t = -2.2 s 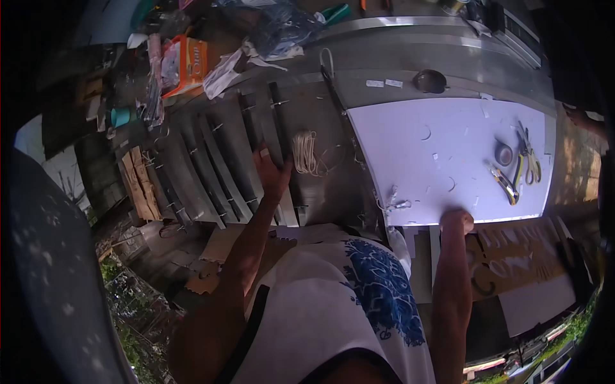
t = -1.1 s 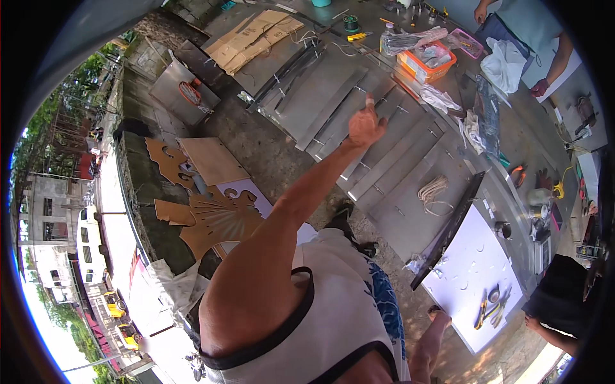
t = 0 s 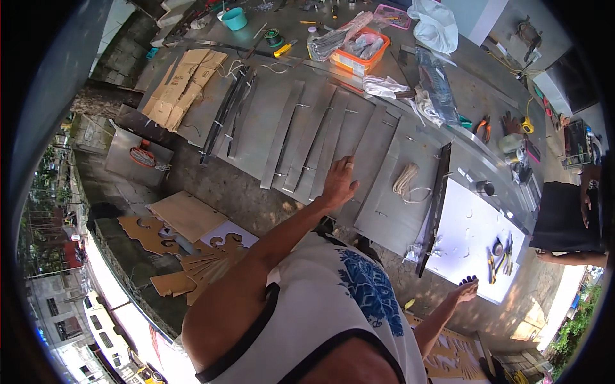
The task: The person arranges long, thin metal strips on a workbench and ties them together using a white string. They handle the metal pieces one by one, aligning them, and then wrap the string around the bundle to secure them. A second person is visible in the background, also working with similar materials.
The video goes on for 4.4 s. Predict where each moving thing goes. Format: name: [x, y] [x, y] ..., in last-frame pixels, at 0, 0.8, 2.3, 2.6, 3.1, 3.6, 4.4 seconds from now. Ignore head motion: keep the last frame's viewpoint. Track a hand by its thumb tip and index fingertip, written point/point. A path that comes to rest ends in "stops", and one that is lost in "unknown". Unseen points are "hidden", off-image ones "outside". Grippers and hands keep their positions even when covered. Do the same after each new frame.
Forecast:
long dark metal strip: [434, 209] [434, 209] [434, 209] [434, 209] [434, 209] [440, 199] [448, 206]
left hand: [358, 181]/[353, 155] [327, 202]/[312, 181] [382, 195]/[374, 162] [381, 194]/[373, 166] [382, 195]/[371, 168] [385, 198]/[375, 171] [382, 195]/[371, 167]
right hand: [478, 279]/[475, 275] [468, 233]/[466, 233] [464, 230]/[463, 229] [450, 223]/[448, 222] [428, 213]/[441, 206] [434, 208]/[438, 207] [460, 192]/[444, 184]

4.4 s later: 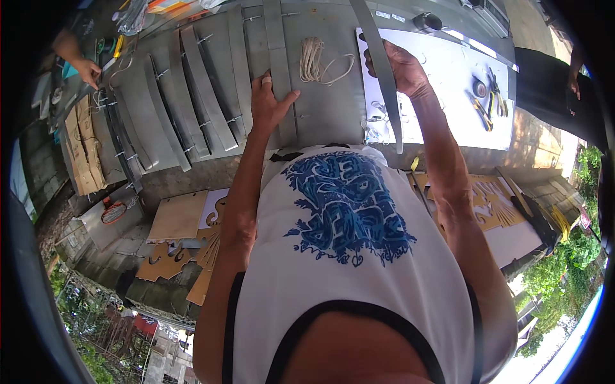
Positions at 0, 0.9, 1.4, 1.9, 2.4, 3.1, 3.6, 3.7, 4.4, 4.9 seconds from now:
long dark metal strip: [381, 67] [383, 59] [383, 54] [381, 57] [384, 50] [387, 55] [405, 62] [406, 59] [410, 45] [415, 49]
left hand: [298, 93]/[269, 73] [304, 91]/[275, 71] [303, 91]/[275, 72] [303, 91]/[275, 72] [303, 91]/[275, 71] [302, 91]/[272, 73] [167, 161]/[161, 165] [152, 181]/[154, 179] [145, 184]/[147, 180] [142, 187]/[147, 180]
right hand: [389, 43]/[365, 41] [382, 61]/[391, 50] [383, 65]/[392, 50] [392, 54]/[394, 57] [396, 56]/[399, 59] [392, 55]/[397, 57] [413, 52]/[411, 63] [412, 61]/[417, 63] stops

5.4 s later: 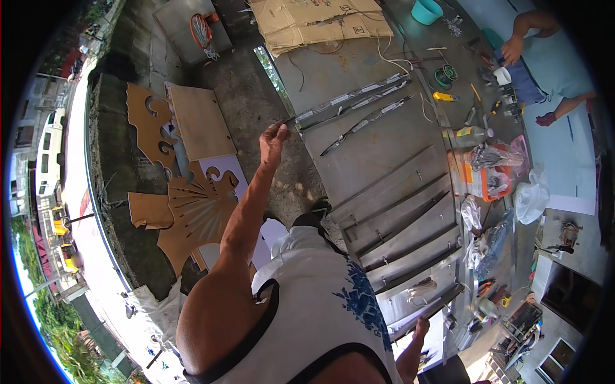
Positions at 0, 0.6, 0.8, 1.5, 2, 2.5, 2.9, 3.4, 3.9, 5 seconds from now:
long dark metal strip: [430, 310] [428, 313] [429, 312] [423, 315] stops
curved gray metal strip: [364, 123] [364, 123] [364, 123] [364, 123] [364, 123] [364, 123] [364, 123] [364, 123] [365, 121] [373, 134]
short white string: [392, 60] [392, 60] [392, 60] [392, 60] [392, 60] [392, 60] [405, 63] [398, 62] stops
left hand: [285, 125]/[284, 121] [285, 124]/[286, 121] [284, 123]/[286, 121] [364, 150]/[366, 142] [388, 73]/[392, 67] [391, 58]/[400, 51] [397, 64]/[406, 62] [378, 106]/[374, 101] [359, 137]/[351, 123] [358, 140]/[355, 138]
right hand: [420, 315]/[420, 317] [420, 316]/[420, 319] [420, 316]/[420, 318] [414, 315]/[421, 319] [410, 315]/[421, 318] [403, 324]/[417, 326] stops

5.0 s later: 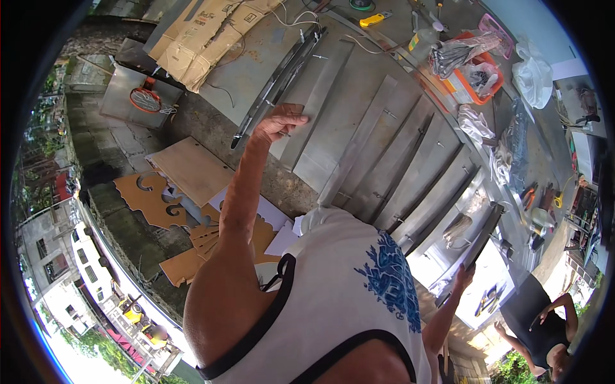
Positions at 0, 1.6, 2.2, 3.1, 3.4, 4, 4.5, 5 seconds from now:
long dark metal strip: [474, 252] [474, 252] [473, 253] [473, 246] [471, 249] [467, 237] stops
short white string: [298, 21] [298, 21] [298, 21] [298, 21] [298, 21] [298, 21] [298, 21] [285, 26]
left hand: [305, 118]/[304, 116] [296, 118]/[320, 113] [310, 119]/[304, 115] [303, 114]/[292, 109] [273, 84]/[272, 82] [296, 70]/[290, 69] [275, 69]/[274, 71] [267, 39]/[272, 31]
right hand: [461, 263]/[475, 261] [461, 264]/[475, 260] [461, 263]/[475, 260] [464, 258]/[475, 256] [463, 259]/[476, 260] [412, 209]/[419, 203] [344, 160]/[342, 145] [330, 67]/[333, 49]

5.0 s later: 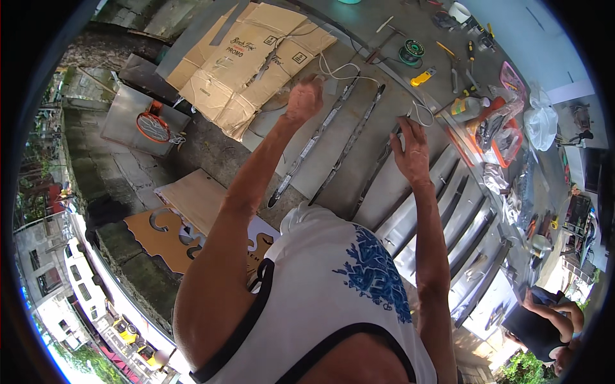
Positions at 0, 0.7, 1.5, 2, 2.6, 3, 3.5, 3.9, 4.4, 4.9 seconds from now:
long metal strip with shiny edge: [313, 140] [313, 140] [313, 140] [313, 140] [318, 128] [315, 134] [307, 144] [306, 144] [308, 140] [307, 136]
short white string: [338, 74] [354, 89] [346, 94] [354, 100] [374, 106] stops
left hand: [322, 88]/[327, 80] [351, 77]/[360, 72] [329, 103]/[337, 95] [328, 102]/[331, 95] [326, 129]/[329, 123] [308, 151]/[311, 148] [294, 168]/[293, 174] [294, 175]/[292, 179] [290, 175]/[290, 177] [289, 176]/[295, 171]
right hand: [395, 136]/[399, 118] [374, 92]/[370, 83] [366, 102]/[362, 100] [384, 116]/[380, 118] [377, 119]/[368, 116] [359, 128]/[339, 120] [348, 127]/[329, 123] [346, 127]/[330, 122] [331, 145]/[320, 142] [335, 138]/[326, 132]

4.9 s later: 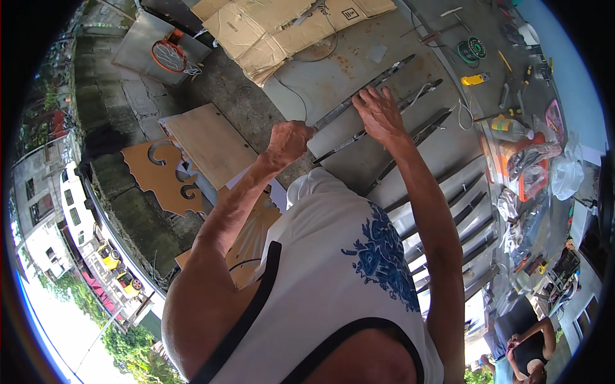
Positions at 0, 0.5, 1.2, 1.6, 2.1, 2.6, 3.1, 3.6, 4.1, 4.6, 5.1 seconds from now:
long metal strip with shiny edge: [344, 105] [355, 104] [371, 127] [386, 155] [436, 182] stops
long thin metal strip: [378, 122] [378, 122] [378, 122] [378, 122] [378, 122] [384, 119] [394, 110] [407, 114] [408, 90] [427, 118] [464, 130]
curved gray metal strip: [409, 149] [409, 149] [409, 149] [409, 149] [409, 149] [410, 143] [425, 148] [449, 161] [460, 182] [471, 206] [467, 213]
short white string: [423, 91] [423, 91] [423, 91] [423, 91] [423, 91] [423, 91] [408, 107] [399, 112] [445, 83] [421, 158] [437, 114]
left hand: [306, 136]/[314, 131] [304, 137]/[318, 127] [314, 128]/[320, 122] [334, 121]/[334, 114] [390, 121]/[383, 96] [390, 114]/[387, 103] [403, 95]/[404, 96] [413, 86]/[417, 92] [410, 89]/[407, 74] [406, 116]/[414, 122] [445, 108]/[441, 109]
right hand: [366, 108]/[358, 100] [362, 107]/[359, 104] [429, 166]/[429, 156] [414, 193]/[415, 186] [403, 149]/[422, 145] [399, 132]/[423, 132] [427, 143]/[435, 127] [458, 153]/[456, 136] [474, 173]/[467, 159] [469, 201]/[480, 183] [469, 205]/[473, 190]

